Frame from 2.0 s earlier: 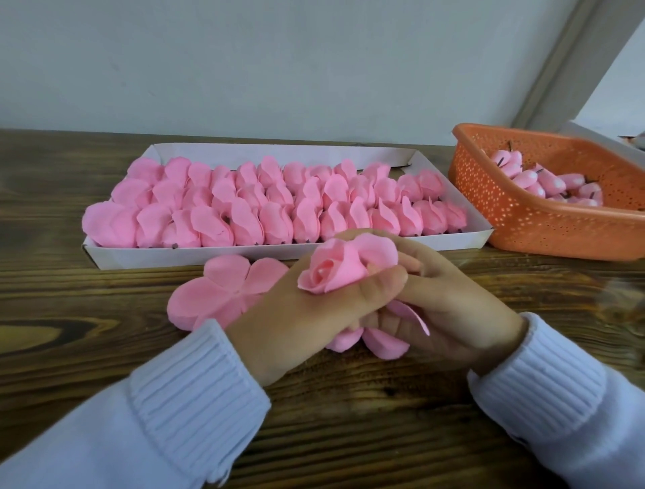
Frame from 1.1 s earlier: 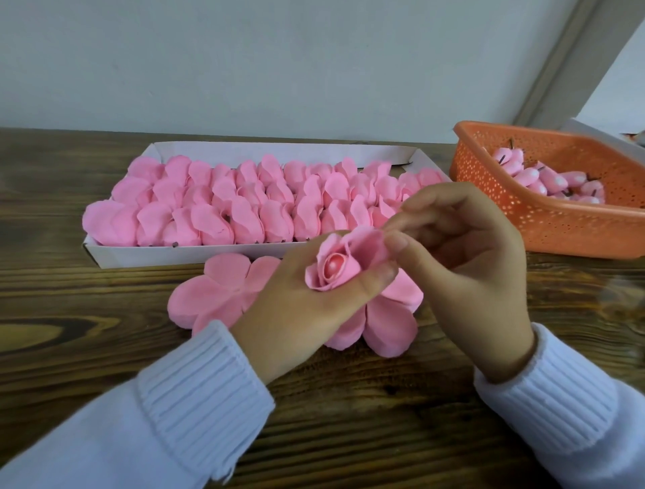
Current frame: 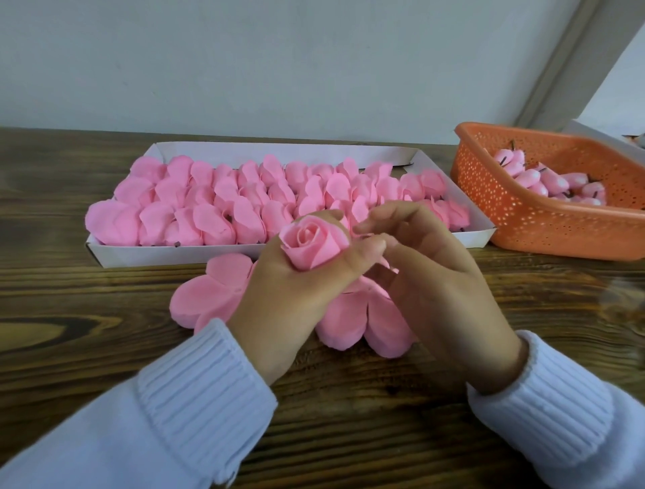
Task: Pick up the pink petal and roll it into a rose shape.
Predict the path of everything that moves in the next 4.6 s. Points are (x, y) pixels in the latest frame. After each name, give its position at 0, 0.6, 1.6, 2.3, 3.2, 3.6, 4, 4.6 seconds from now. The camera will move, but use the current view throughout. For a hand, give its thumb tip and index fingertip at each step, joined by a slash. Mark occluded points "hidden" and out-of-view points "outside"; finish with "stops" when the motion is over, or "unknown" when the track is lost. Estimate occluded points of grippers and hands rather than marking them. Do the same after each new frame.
pink artificial rose: (315, 242) (327, 243) (308, 250) (318, 253) (286, 238) (249, 232) stops
pink five-lobed petal sheet: (224, 288) (224, 288) (224, 288) (224, 288) (224, 288) (224, 288) (224, 288) (267, 298)
left hand: (378, 251)/(360, 244) (386, 245)/(395, 241) (373, 229)/(373, 258) (390, 238)/(387, 286) (350, 201)/(337, 269) (232, 165)/(260, 223) (234, 170)/(256, 217) (235, 170)/(251, 210)
right hand: (378, 245)/(365, 221) (354, 261)/(314, 251) (338, 276)/(309, 260) (344, 278)/(315, 277) (351, 256)/(329, 259) (277, 314)/(281, 316) (305, 316)/(291, 324) (279, 324)/(289, 326)

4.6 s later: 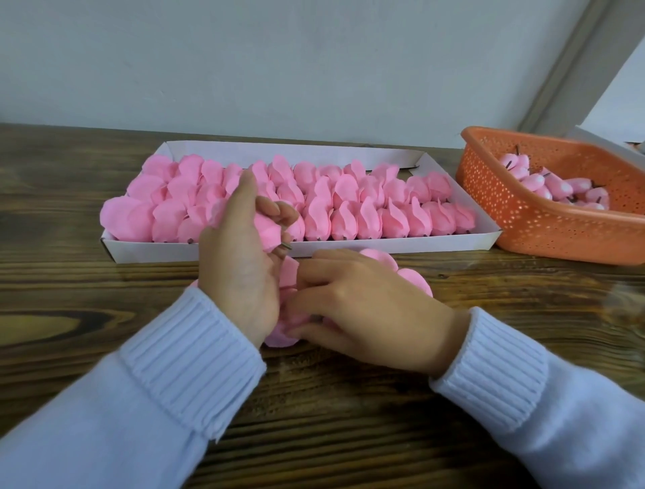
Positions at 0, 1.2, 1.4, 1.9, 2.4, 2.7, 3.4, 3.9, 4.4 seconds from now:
pink artificial rose: (264, 232) (270, 234) (268, 233) (258, 226) (300, 238) (301, 236) (285, 226) (317, 237) (330, 240)
pink five-lobed petal sheet: (285, 292) (287, 296) (289, 294) (312, 268) (367, 243) (369, 245) (365, 254) (346, 264) (355, 257)
left hand: (250, 169)/(266, 208) (264, 180)/(274, 215) (259, 176)/(271, 214) (253, 170)/(264, 205) (330, 197)/(342, 245) (339, 191)/(353, 232) (326, 169)/(350, 202) (300, 177)/(352, 203) (324, 188)/(359, 211)
right hand: (291, 320)/(299, 323) (303, 304)/(309, 311) (304, 279)/(301, 283) (337, 238)/(347, 237) (381, 201)/(394, 181) (379, 198)/(392, 208) (358, 246)/(367, 242) (343, 254)/(348, 264) (350, 248)/(345, 249)

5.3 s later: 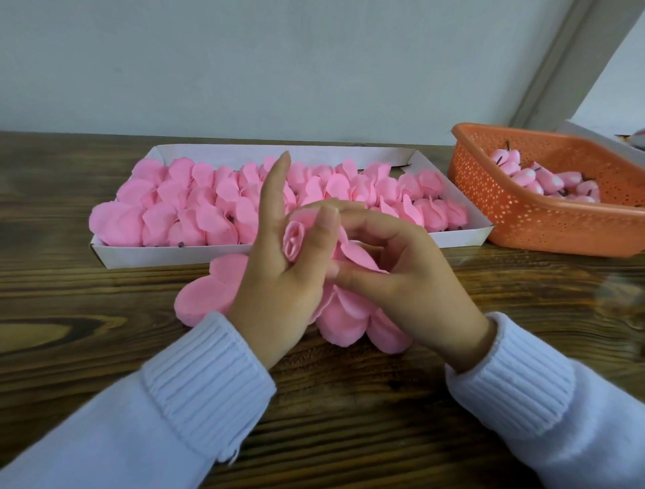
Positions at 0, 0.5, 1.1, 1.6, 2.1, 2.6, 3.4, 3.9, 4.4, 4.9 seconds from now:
pink artificial rose: (302, 237) (329, 241) (310, 238) (321, 248) (292, 216) (320, 225) (301, 230) (312, 235) (320, 240) (327, 247)
pink five-lobed petal sheet: (343, 267) (352, 263) (347, 286) (346, 287) (344, 267) (362, 286) (351, 277) (353, 262) (359, 272) (364, 277)
left hand: (334, 210)/(298, 148) (384, 277)/(392, 198) (378, 245)/(384, 205) (387, 258)/(402, 247) (356, 210)/(367, 243) (374, 246)/(389, 236) (360, 216)/(392, 215) (364, 230)/(383, 241) (378, 231)/(415, 272) (379, 253)/(391, 236)
right hand: (319, 266)/(309, 229) (341, 262)/(318, 240) (337, 242)/(318, 236) (358, 219)/(355, 229) (349, 262)/(350, 213) (332, 260)/(324, 218) (348, 243)/(329, 226) (360, 221)/(369, 219) (357, 222)/(372, 220) (352, 223)/(368, 219)

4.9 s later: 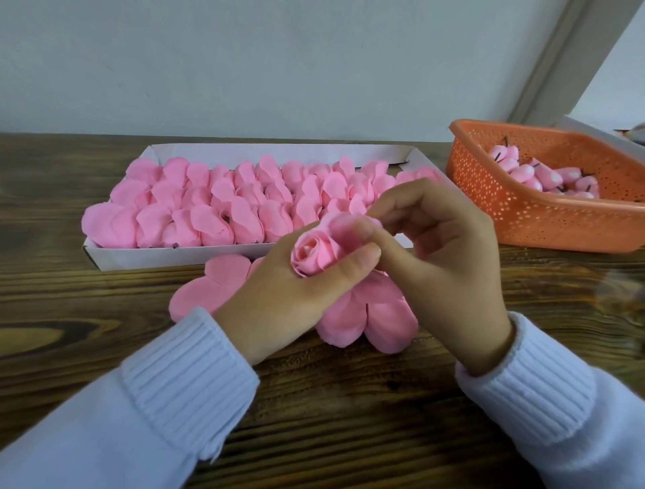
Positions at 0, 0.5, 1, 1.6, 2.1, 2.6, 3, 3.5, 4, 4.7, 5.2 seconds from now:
pink artificial rose: (322, 247) (282, 222) (323, 232) (312, 240) (292, 216) (317, 238) (303, 223) (325, 240) (296, 221) (288, 214) (319, 230)
pink five-lobed petal sheet: (361, 277) (337, 263) (349, 280) (352, 276) (350, 251) (353, 278) (344, 261) (359, 239) (350, 235) (340, 231) (341, 217)
left hand: (375, 253)/(388, 235) (343, 196)/(357, 243) (390, 253)/(392, 228) (378, 242)/(390, 235) (342, 192)/(362, 210) (374, 241)/(370, 264) (345, 212)/(362, 237) (392, 258)/(402, 252) (340, 214)/(350, 227) (330, 207)/(343, 216) (364, 243)/(366, 245)
right hand: (348, 222)/(365, 218) (360, 242)/(361, 209) (335, 255)/(322, 225) (339, 255)/(308, 236) (357, 220)/(353, 221) (365, 210)/(365, 214) (332, 270)/(328, 233) (344, 254)/(309, 232) (345, 240)/(344, 243) (360, 222)/(358, 222) (379, 208)/(369, 206)

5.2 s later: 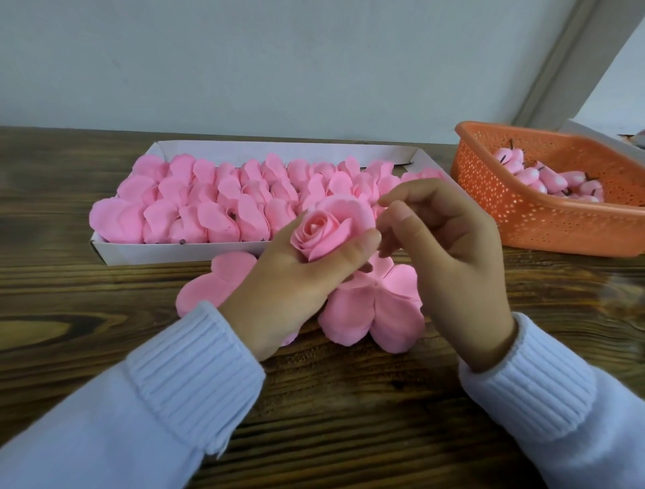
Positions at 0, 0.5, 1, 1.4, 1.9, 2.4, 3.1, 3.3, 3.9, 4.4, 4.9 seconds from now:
pink artificial rose: (329, 228) (311, 219) (306, 209) (293, 207) (320, 220) (314, 229) (315, 232) (303, 234) (344, 266) (311, 242) (315, 235)
left hand: (375, 242)/(375, 244) (388, 218)/(372, 231) (365, 215)/(370, 197) (350, 194)/(344, 217) (394, 248)/(392, 219) (378, 226)/(381, 242) (390, 229)/(392, 241) (374, 217)/(356, 229) (365, 272)/(376, 247) (338, 179)/(345, 191) (371, 211)/(404, 227)
right hand: (388, 207)/(379, 205) (344, 246)/(333, 259) (340, 247)/(329, 259) (341, 248)/(346, 265) (347, 236)/(330, 253) (345, 242)/(305, 267) (344, 240)/(310, 257) (353, 240)/(321, 226) (331, 265)/(315, 235) (328, 263)/(317, 243) (342, 243)/(327, 288)

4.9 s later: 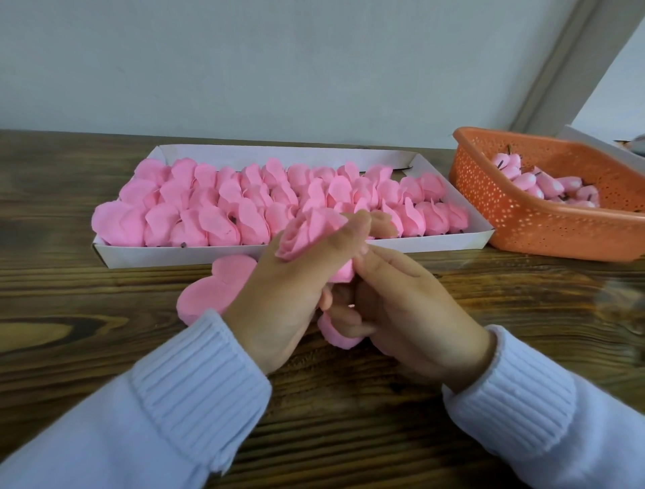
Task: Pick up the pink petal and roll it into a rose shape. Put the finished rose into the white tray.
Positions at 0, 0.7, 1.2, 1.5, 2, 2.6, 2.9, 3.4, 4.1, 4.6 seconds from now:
pink artificial rose: (314, 240) (310, 243) (309, 250) (307, 249) (320, 275) (379, 253) (381, 250) (387, 253) (390, 256) (380, 247)
left hand: (369, 217)/(401, 232) (381, 225)/(384, 262) (347, 198)/(360, 254) (346, 204)/(336, 264) (338, 191)/(339, 250) (351, 251)/(353, 227) (348, 237)/(355, 230) (335, 223)/(351, 235) (356, 253)/(366, 252) (339, 208)/(323, 176)
right hand: (341, 247)/(326, 291) (332, 255)/(307, 287) (323, 260)/(292, 264) (319, 266)/(305, 255) (309, 286)/(326, 291) (352, 218)/(357, 227) (357, 191)/(352, 215) (421, 192)/(404, 193) (401, 236)/(397, 241) (399, 214)/(395, 223)

